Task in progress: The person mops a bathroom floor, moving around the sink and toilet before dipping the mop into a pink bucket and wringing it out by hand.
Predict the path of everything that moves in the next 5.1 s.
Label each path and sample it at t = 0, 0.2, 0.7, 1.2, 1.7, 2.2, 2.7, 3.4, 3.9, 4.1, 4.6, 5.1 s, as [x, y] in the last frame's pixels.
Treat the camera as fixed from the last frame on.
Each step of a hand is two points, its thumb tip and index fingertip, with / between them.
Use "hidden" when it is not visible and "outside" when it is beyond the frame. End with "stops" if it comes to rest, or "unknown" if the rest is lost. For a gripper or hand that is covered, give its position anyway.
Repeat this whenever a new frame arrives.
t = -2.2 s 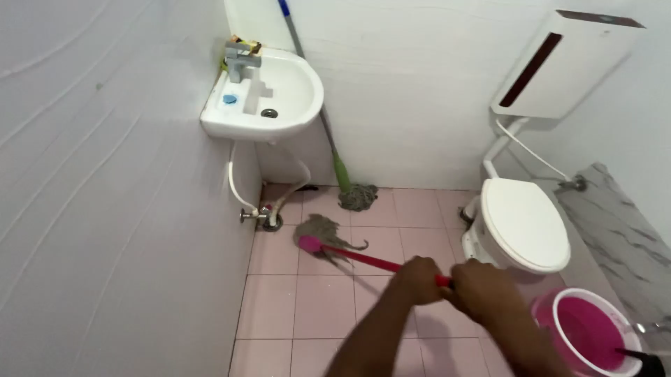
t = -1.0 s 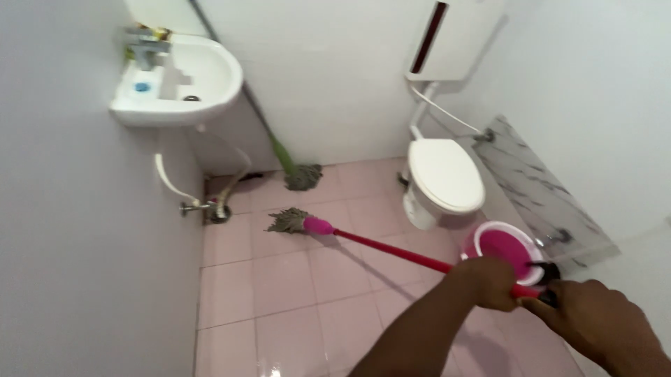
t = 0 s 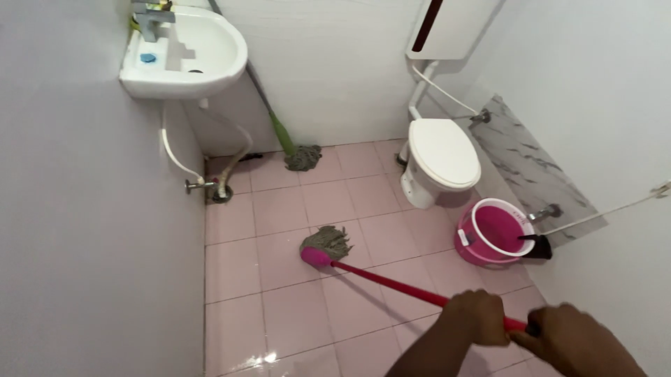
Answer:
red-handled mop with pink socket and grey strings: [393, 285] [364, 260] [263, 192] [268, 181] [279, 198] [256, 174] [264, 172] [307, 208] [374, 302] [387, 339] [315, 315] [249, 231]
left hand: [507, 344]/[491, 320] [462, 304]/[450, 286] [327, 224]/[320, 224] [346, 198]/[342, 201] [356, 227]/[347, 225] [330, 190]/[319, 193] [328, 199]/[325, 199] [395, 237]/[389, 236] [510, 360]/[487, 343] outside [410, 365]/[401, 357] [323, 257]/[318, 259]
right hand: [517, 337]/[540, 341] [468, 298]/[490, 299] [318, 215]/[335, 215] [329, 194]/[357, 195] [349, 222]/[366, 221] [317, 183]/[334, 179] [320, 187]/[339, 192] [389, 231]/[419, 241] [518, 356]/outside outside [412, 368]/[435, 374] [314, 246]/[328, 255]

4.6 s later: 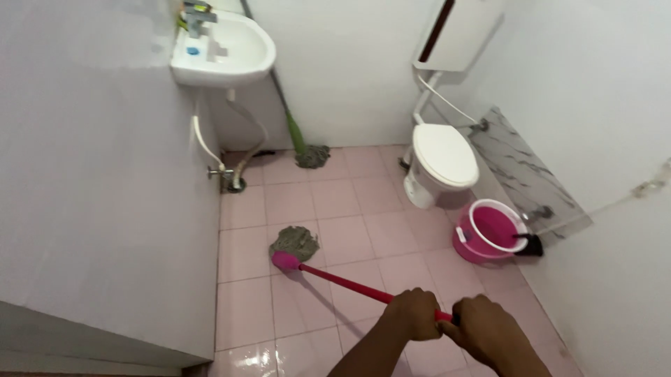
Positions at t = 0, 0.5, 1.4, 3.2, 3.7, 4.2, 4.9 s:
red-handled mop with pink socket and grey strings: [351, 285] [292, 211] [275, 182] [229, 189] outside outside outside
left hand: [437, 330]/[428, 325] [357, 235]/[352, 238] [344, 198]/[340, 201] outside unknown
right hand: [443, 325]/[463, 331] [353, 222]/[365, 231] [336, 186]/[352, 193] unknown

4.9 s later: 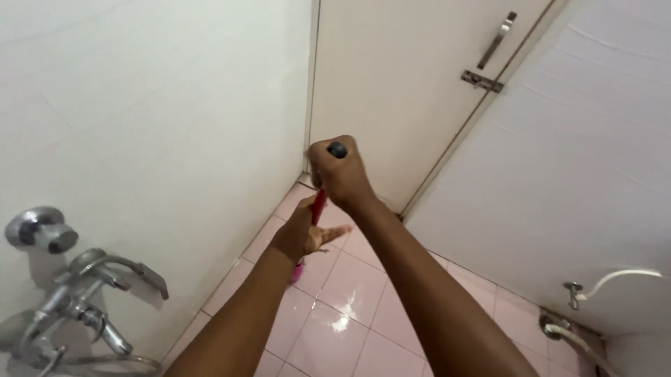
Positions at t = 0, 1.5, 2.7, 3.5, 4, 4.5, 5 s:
red-handled mop with pink socket and grey strings: [317, 209] [388, 231] [376, 207] [464, 213] [402, 200] [439, 202] [524, 238]
left hand: [338, 222]/[330, 197] [333, 193]/[342, 192] [327, 154]/[319, 167] [419, 142]/[403, 153] [342, 147]/[333, 153] [396, 151]/[389, 158] [480, 192]/[474, 194]
right hand: [317, 147]/[333, 172] [291, 209]/[313, 226] [309, 166]/[317, 171] [388, 159]/[389, 160] [324, 164]/[332, 158] [378, 169]/[386, 168] [462, 203]/[467, 207]

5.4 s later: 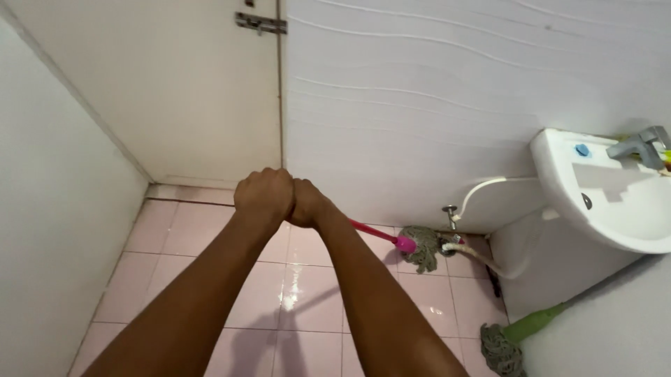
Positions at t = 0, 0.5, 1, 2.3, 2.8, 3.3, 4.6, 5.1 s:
red-handled mop with pink socket and grey strings: [362, 227] [248, 233] [222, 256] [331, 266] [261, 300] [340, 299] [319, 349] outside
left hand: [279, 194]/[275, 198] [84, 178]/[85, 191] [95, 225]/[99, 229] [240, 247]/[238, 246] [154, 280]/[153, 280] [272, 287]/[267, 285] [235, 355]/[232, 347] outside
right hand: [275, 208]/[284, 205] [98, 203]/[116, 194] [104, 249]/[122, 232] [237, 250]/[248, 242] [165, 289]/[176, 278] [266, 287]/[270, 277] [249, 335]/[255, 323] outside

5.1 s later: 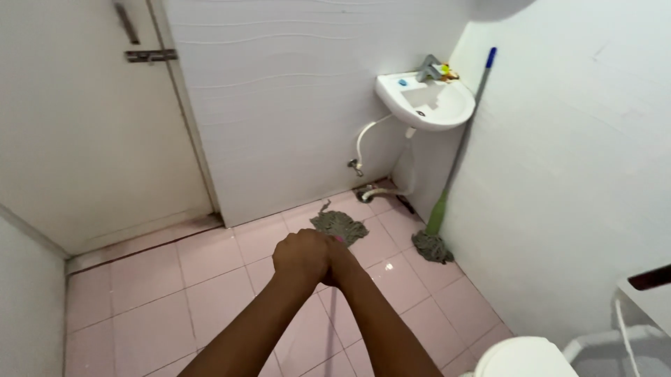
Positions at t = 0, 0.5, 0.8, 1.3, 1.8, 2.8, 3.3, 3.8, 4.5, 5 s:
red-handled mop with pink socket and grey strings: [338, 239] [367, 225] [376, 210] [371, 190] [367, 194] outside hidden hidden outside outside
left hand: [318, 252]/[312, 254] [377, 242]/[368, 248] [386, 223]/[376, 231] [376, 206]/[367, 208] [380, 214]/[383, 212] outside unknown
right hand: [307, 263]/[305, 252] [352, 262]/[356, 249] [359, 244]/[366, 237] [354, 219]/[362, 214] [384, 222]/[384, 225] outside unknown

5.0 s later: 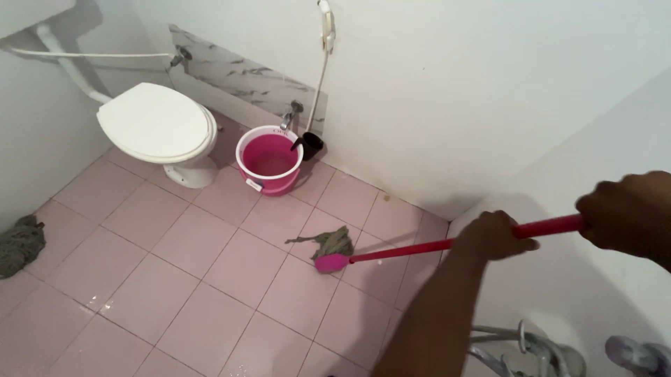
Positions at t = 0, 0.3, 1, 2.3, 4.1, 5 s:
red-handled mop with pink socket and grey strings: [419, 248] [388, 248] [229, 266] [317, 229] [226, 201] outside
left hand: [535, 249]/[516, 242] [487, 240]/[473, 245] [315, 240]/[313, 238] [406, 206]/[399, 203] [300, 147]/[294, 147] [40, 240]/[43, 242]
right hand: [569, 227]/[582, 218] [523, 227]/[538, 219] [347, 218]/[359, 213] [383, 221]/[393, 220] unknown

